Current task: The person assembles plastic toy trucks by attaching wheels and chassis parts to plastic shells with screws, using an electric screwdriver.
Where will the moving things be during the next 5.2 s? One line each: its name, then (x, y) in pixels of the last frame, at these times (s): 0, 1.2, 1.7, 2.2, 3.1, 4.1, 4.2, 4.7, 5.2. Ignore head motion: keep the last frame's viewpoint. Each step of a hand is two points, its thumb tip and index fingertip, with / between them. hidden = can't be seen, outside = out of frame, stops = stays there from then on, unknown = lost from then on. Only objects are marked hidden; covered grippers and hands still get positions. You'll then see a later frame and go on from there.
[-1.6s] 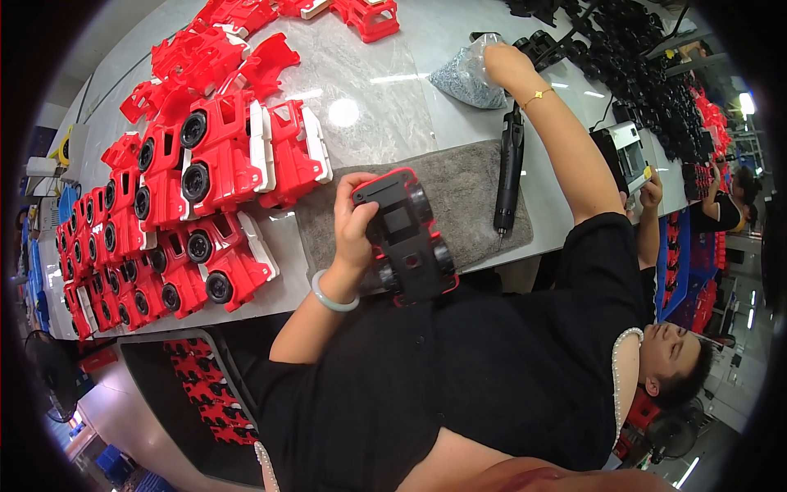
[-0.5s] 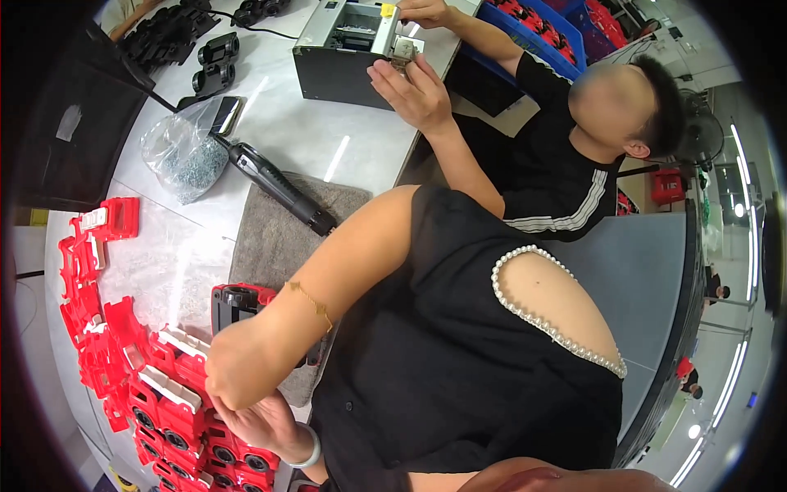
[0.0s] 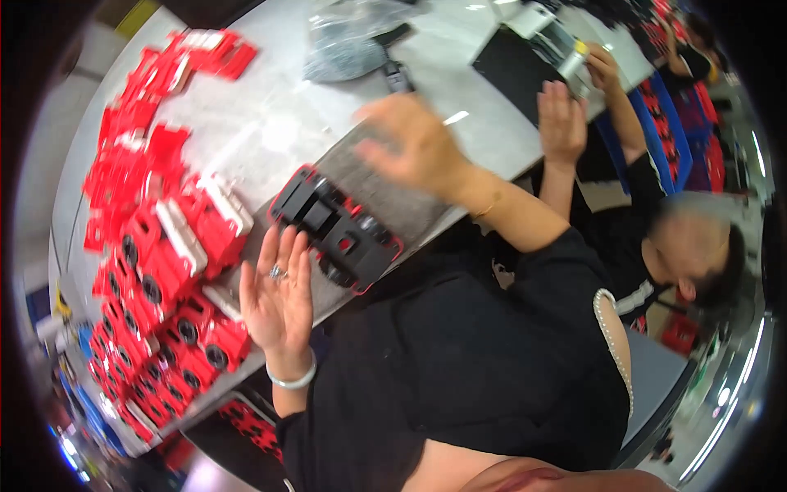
red toy truck with black chassis: (337, 229) (337, 229) (337, 229) (337, 229) (337, 229) (354, 211) (354, 212) (351, 214) (326, 244)
black electric screwdriver: (397, 80) (400, 147) (410, 159) (397, 182) (344, 167) (241, 119) (239, 124) (230, 129) (321, 131)
handful of small silver screws: (278, 272) (305, 261) hidden hidden hidden hidden hidden hidden (282, 265)
left hand: (241, 263)/(273, 227) (254, 247)/(311, 203) (303, 254)/(336, 235) (331, 264)/(339, 271) (307, 260)/(326, 262) (317, 218)/(290, 191) (319, 217)/(289, 191) (322, 220)/(289, 193) (229, 258)/(287, 217)
right hand: (364, 147)/(365, 118) (453, 145)/(364, 55) (499, 137)/(384, 31) (476, 190)/(354, 59) (401, 179)/(274, 64) (225, 158)/(191, 107) (222, 169)/(192, 114) (218, 174)/(185, 131) (440, 107)/(238, 50)

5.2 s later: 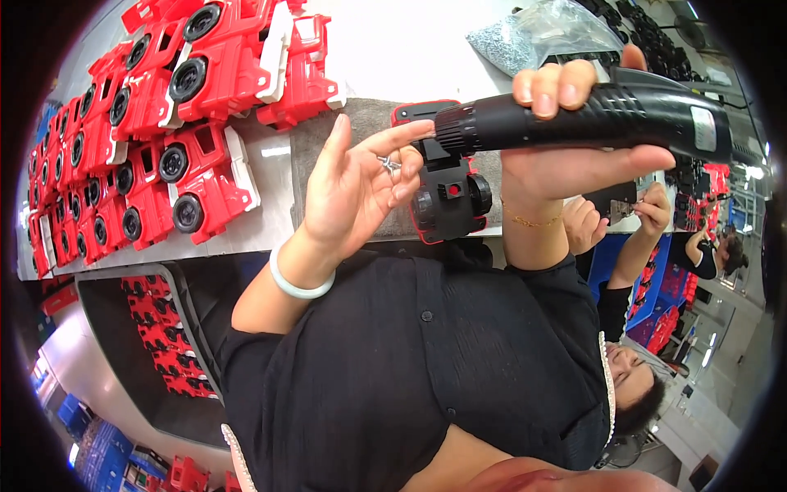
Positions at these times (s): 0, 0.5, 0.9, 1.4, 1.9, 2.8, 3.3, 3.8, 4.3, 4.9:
black electric screwdriver: (580, 118) (590, 130) (600, 138) (636, 134) (629, 146) (598, 184) (597, 67) (554, 55) (565, 70) (584, 185)
handful of small silver screws: (390, 164) (408, 171) (412, 174) hidden hidden hidden hidden hidden hidden (404, 188)
left hand: (340, 112)/(431, 128) (356, 117)/(448, 133) (372, 121)/(451, 139) (390, 153)/(394, 156) (380, 141)/(395, 153) (411, 139)/(423, 176) (417, 176)/(413, 161) (441, 217)/(436, 177) (442, 224)/(430, 186) (337, 129)/(435, 137)
right hand: (670, 194)/(641, 55) (661, 196)/(624, 58) (665, 204)/(635, 68) (666, 184)/(606, 53) (660, 201)/(610, 62) (652, 266)/(662, 111) (655, 115)/(561, 47) (593, 82)/(538, 11) (640, 103)/outside (663, 269)/(655, 122)

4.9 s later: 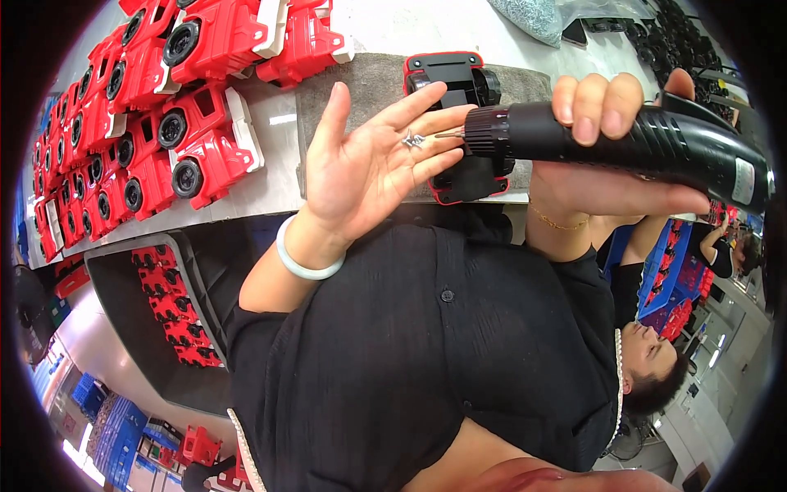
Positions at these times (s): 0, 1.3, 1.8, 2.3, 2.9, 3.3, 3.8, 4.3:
black electric screwdriver: (617, 141) (623, 173) (617, 241) (602, 252) (587, 266) (654, 242) (620, 184) (634, 186)
handful of small silver screws: (413, 140) hidden hidden hidden hidden hidden (421, 161) (427, 175)
left hand: (336, 78)/(447, 87) (449, 173)/(452, 143) (450, 204)/(451, 135) (442, 203)/(446, 132) (434, 197)/(444, 134) (431, 200)/(431, 121) (350, 95)/(456, 114) (419, 132)/(464, 144)
right hand: (700, 249)/(693, 76) (698, 269)/(687, 100) (634, 335)/(638, 142) (600, 347)/(563, 165) (584, 335)/(510, 220) (702, 332)/(750, 196) (676, 268)/(687, 113) (699, 278)/(710, 136)

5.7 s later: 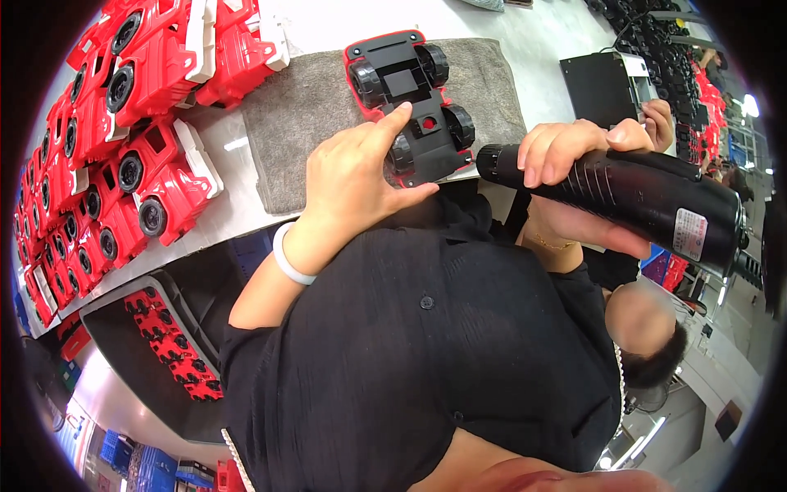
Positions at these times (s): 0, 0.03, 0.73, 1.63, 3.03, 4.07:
red toy truck with black chassis: (409, 108) (410, 108) (366, 117) (365, 83) hidden hidden
black electric screwdriver: (609, 191) (609, 189) (532, 54) hidden (485, 56) (485, 56)
left hand: (420, 182)/(410, 107) (420, 181)/(411, 107) (366, 195)/(345, 121) (302, 244)/(228, 147) (56, 331)/(57, 324) unknown
right hand: (651, 280)/(624, 123) (648, 281)/(618, 127) (543, 31)/(522, 24) (380, 169)/(399, 85) (337, 381)/(280, 374) (244, 467)/(198, 459)

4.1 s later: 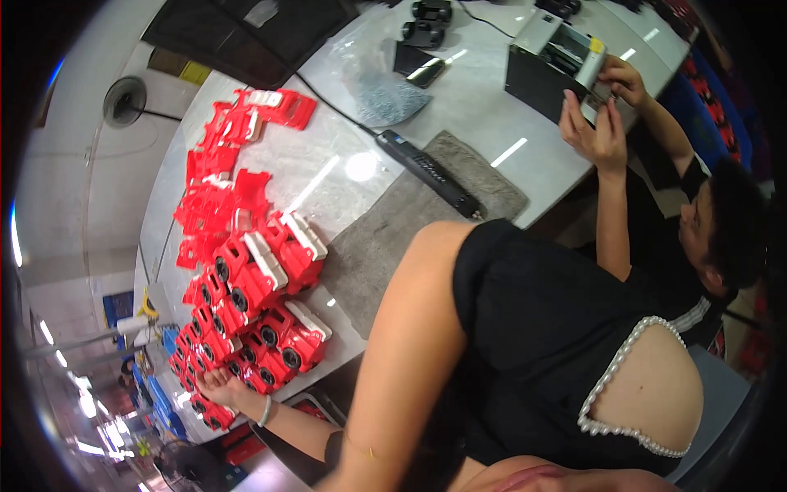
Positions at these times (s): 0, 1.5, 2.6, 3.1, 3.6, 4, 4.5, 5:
red plastic truck shell: hidden (421, 251) (401, 252) (397, 247) (378, 252) (373, 265) (393, 254) (390, 260)
black wheeled chassis: (427, 22) (455, 22) (460, 34) (422, 163) (370, 252) (373, 264) (396, 253) (393, 258)
left hand: (195, 379)/(194, 367) (386, 281)/(391, 270) (393, 267)/(382, 247) (391, 252)/(384, 246) (387, 280)/(373, 252) (352, 255)/(348, 236) (341, 222)/(349, 223) (340, 224)/(348, 227)
right hand: (328, 471)/(305, 465) (447, 23)/outside (465, 29)/(468, 22) (465, 148)/(443, 127) (388, 277)/(379, 256) (392, 256)/(371, 228) (369, 197)/(366, 196) (367, 208)/(363, 192)

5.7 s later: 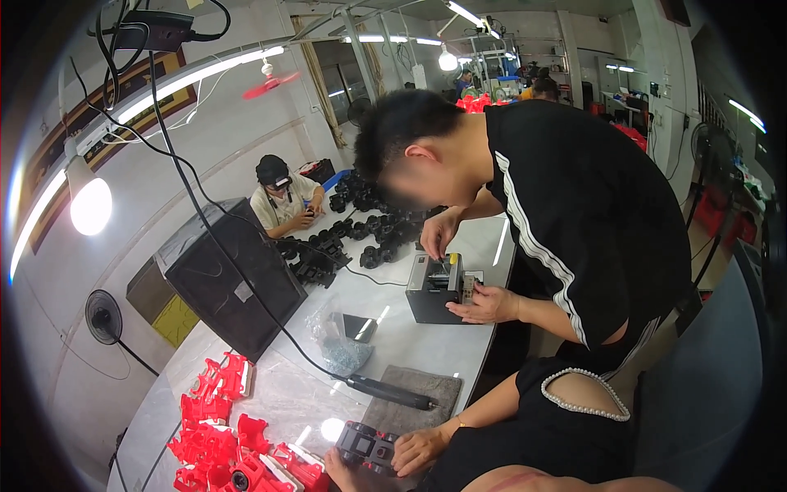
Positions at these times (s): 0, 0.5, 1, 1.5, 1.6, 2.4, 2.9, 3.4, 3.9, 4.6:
black electric screwdriver: (391, 394) (391, 394) (379, 390) (386, 391) (385, 391) (362, 393) (351, 400) (344, 376) (344, 380) (342, 386)
red plastic truck shell: (370, 451) (385, 449) stops
black wheeled chassis: (371, 448) (386, 446) stops
left hand: (334, 447)/(337, 447) (334, 453)/(340, 450) (333, 481)/(347, 471) (326, 482)/(339, 476) (325, 482)/(338, 476) (317, 473)/(353, 442) (330, 468)/(366, 437) (352, 457)/(360, 450) (357, 451)/(365, 454) (348, 454)/(361, 457)
right hand: (410, 471)/(400, 472) (403, 405)/(391, 391) (389, 404)/(380, 383) (387, 391)/(369, 407) (386, 390)/(366, 406) (355, 366)/(342, 372) (356, 372)/(321, 370) (334, 376)/(317, 362) (333, 376)/(318, 365) (331, 385)/(315, 369)

